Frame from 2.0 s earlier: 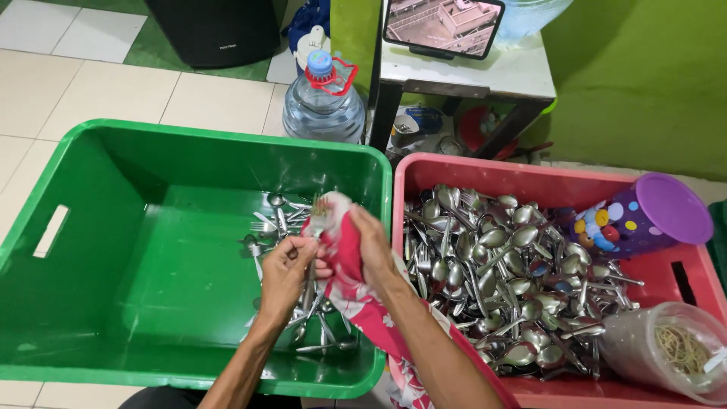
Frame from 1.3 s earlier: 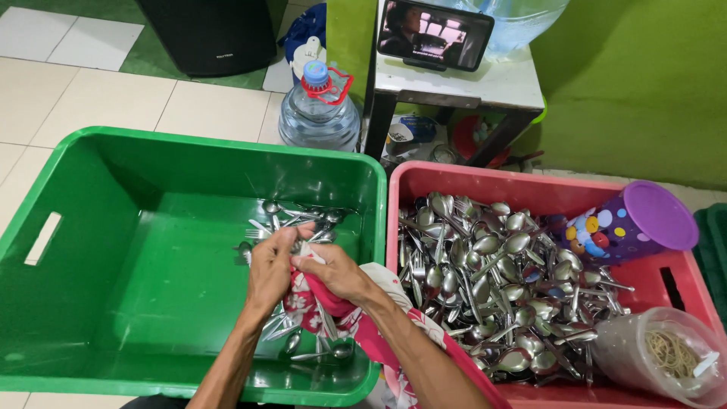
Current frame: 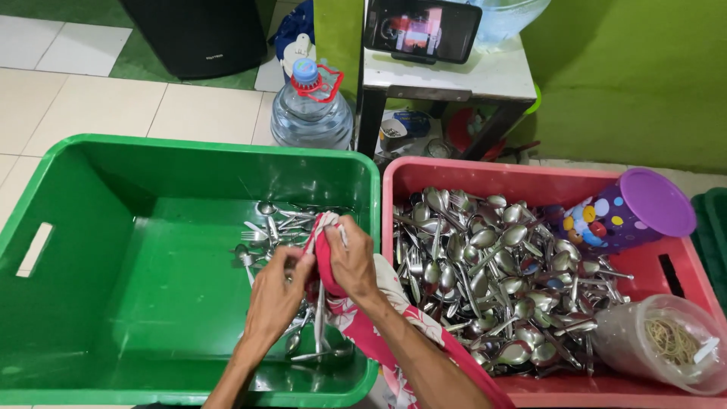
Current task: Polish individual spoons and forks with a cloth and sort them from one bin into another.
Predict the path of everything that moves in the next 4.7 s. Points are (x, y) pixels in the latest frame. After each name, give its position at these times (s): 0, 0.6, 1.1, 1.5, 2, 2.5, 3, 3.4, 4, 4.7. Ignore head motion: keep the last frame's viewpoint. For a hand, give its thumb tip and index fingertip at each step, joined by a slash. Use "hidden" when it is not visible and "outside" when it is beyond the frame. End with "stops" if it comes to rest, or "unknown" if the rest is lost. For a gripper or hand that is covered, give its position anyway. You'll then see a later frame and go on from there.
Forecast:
red and white floral cloth: (361, 312) (357, 295) (364, 288) (388, 294) (357, 311) (358, 326) (391, 305) (395, 311) (390, 311) (351, 299)
metal fork: (320, 298) (301, 231) (312, 254) (298, 284) (313, 289) (278, 264) (267, 250) (264, 259) (241, 238) (284, 243)
left hand: (309, 262)/(306, 262) (288, 257)/(300, 276) (294, 276)/(302, 298) (286, 258)/(299, 279) (310, 270)/(314, 297) (258, 227)/(291, 231) (223, 230)/(251, 232) (231, 224)/(245, 226) (233, 229)/(254, 231) (287, 252)/(297, 261)
right hand: (327, 228)/(329, 237) (349, 212)/(340, 204) (388, 197)/(368, 206) (311, 251)/(300, 246) (311, 242)/(307, 245) (278, 278)/(296, 292) (284, 285)/(291, 263) (286, 282)/(289, 278) (283, 272)/(300, 286) (344, 218)/(334, 222)

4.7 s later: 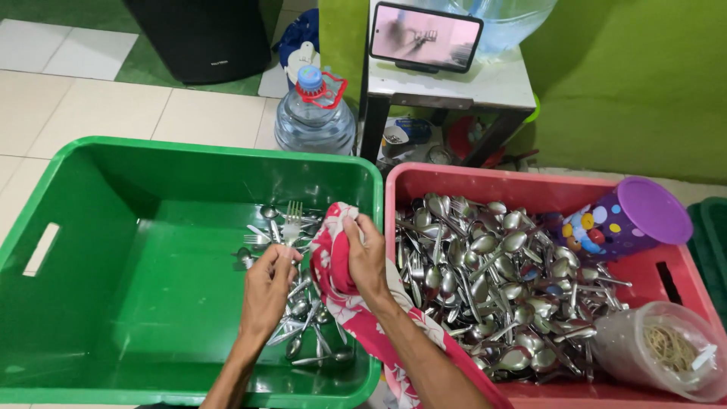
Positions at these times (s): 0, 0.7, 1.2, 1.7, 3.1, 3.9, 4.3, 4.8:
red and white floral cloth: (354, 301) (368, 321) (362, 317) (385, 318) (367, 325) (363, 320) (364, 317) (358, 307)
metal fork: (289, 244) (305, 312) (255, 278) hidden (395, 166) (390, 271) (497, 214) hidden
left hand: (291, 254)/(301, 263) (289, 236)/(320, 235) (219, 223)/(239, 214) (252, 227)/(275, 222) (320, 267)/(343, 266) (309, 253)/(327, 249) (337, 254)/(346, 233) unknown
right hand: (348, 221)/(338, 225) (285, 275)/(291, 280) (318, 249)/(299, 243) (284, 297)/(293, 295) (377, 150)/(362, 147) (415, 272)/(403, 266) (351, 278)/(363, 241) (331, 247)/(335, 248)

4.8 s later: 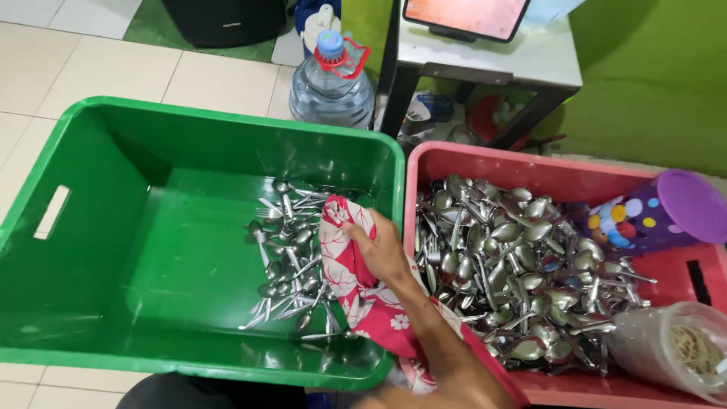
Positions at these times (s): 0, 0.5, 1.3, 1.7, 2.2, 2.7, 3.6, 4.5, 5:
red and white floral cloth: (369, 290) (381, 274) (393, 282) (389, 285) (392, 286) (391, 286) (404, 298) (387, 299) (387, 298)
metal spoon: hidden hidden hidden hidden hidden hidden (312, 252) (299, 227) (322, 234)
right hand: (344, 228)/(348, 229) (379, 222)/(379, 201) (379, 206)/(380, 208) (373, 200)/(375, 202) (381, 194)/(378, 202) (393, 191)/(385, 189) (329, 228)/(326, 219) (358, 205)/(360, 183) (357, 204)/(353, 190)

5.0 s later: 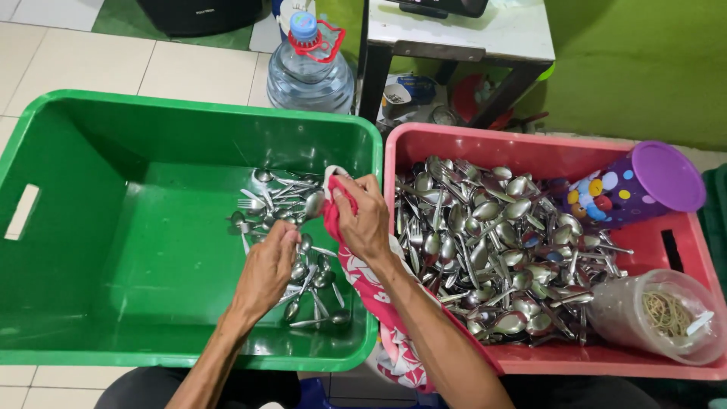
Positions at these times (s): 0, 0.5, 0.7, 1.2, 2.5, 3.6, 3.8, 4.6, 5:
red and white floral cloth: (369, 284) (367, 284) (359, 267) (363, 292) (370, 300) (398, 287) (388, 291) (364, 301) (358, 310)
metal spoon: (301, 224) (291, 209) (280, 205) (306, 219) (278, 235) (301, 224) (304, 223) (317, 229) (307, 268)
left hand: (294, 233)/(300, 242) (282, 224)/(291, 228) (278, 218)/(289, 221) (312, 234)/(317, 235) (270, 206)/(285, 198) (292, 231)/(309, 246) (297, 234)/(310, 236) (314, 238)/(307, 248) (286, 214)/(304, 198)
right hand: (335, 193)/(330, 180) (342, 189)/(337, 184) (362, 183)/(351, 183) (306, 223)/(310, 225) (288, 244)/(293, 254) (310, 221)/(307, 195) (331, 207)/(328, 187) (304, 219)/(309, 221) (283, 260)/(297, 260)

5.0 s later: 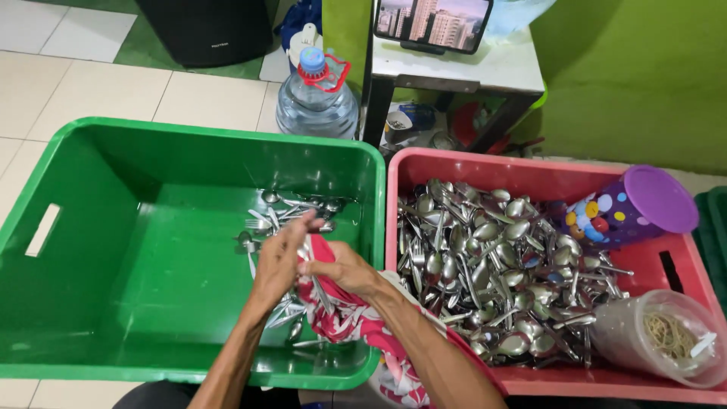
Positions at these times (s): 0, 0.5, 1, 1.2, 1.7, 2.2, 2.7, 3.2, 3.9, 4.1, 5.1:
red and white floral cloth: (363, 320) (402, 303) (403, 312) (403, 316) (403, 311) (401, 311) (401, 313) (404, 307) (399, 301) (399, 302) (371, 312)
metal spoon: (315, 278) (292, 245) (272, 216) hidden hidden hidden hidden hidden hidden hidden hidden
metal spoon: hidden hidden hidden hidden hidden (288, 258) (310, 264) (279, 233) (280, 254) (266, 255) (316, 196)
left hand: (296, 226)/(313, 211) (280, 221)/(305, 215) (222, 200)/(236, 195) (304, 190)/(310, 178) (288, 238)/(283, 228) (286, 232)/(276, 231) (313, 251)/(312, 247) (285, 231)/(288, 230) (279, 259)/(281, 255) (253, 254)/(256, 253) (326, 267)/(321, 258)
right hand: (292, 270)/(305, 270) (308, 249)/(303, 243) (295, 312)/(302, 314) (298, 315)/(303, 315) (300, 310)/(313, 313) (301, 305)/(315, 311) (301, 313)/(315, 314) (314, 241)/(310, 213) (292, 279)/(294, 265) (298, 291)/(299, 277) (319, 233)/(327, 239)

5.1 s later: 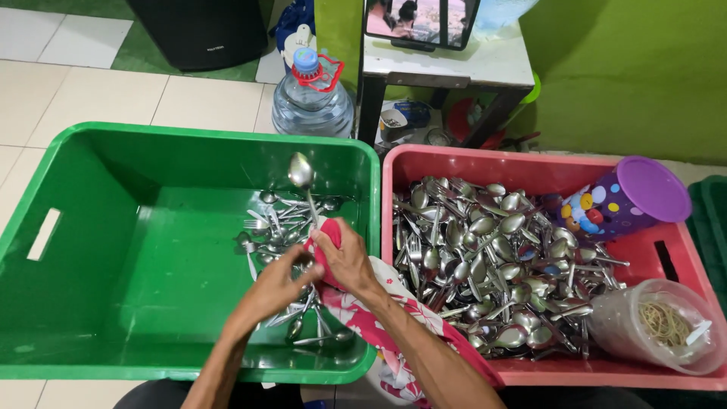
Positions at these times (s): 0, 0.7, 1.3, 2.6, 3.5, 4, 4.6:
red and white floral cloth: (366, 312) (397, 296) (399, 297) (356, 290) (378, 316) (390, 306) (388, 310)
metal spoon: (309, 199) (292, 227) (297, 261) (308, 237) (261, 261) (260, 255) (259, 249)
left hand: (320, 269)/(316, 260) (279, 239)/(298, 249) (292, 256)/(298, 276) (295, 258)/(310, 270) (239, 217)/(248, 200) (272, 223)/(293, 208) (226, 212)/(233, 204)
right hand: (312, 235)/(320, 241) (322, 231)/(316, 214) (304, 238)/(299, 226) (355, 198)/(343, 198) (272, 293)/(288, 308) (289, 269)/(282, 243) (296, 286)/(289, 277)

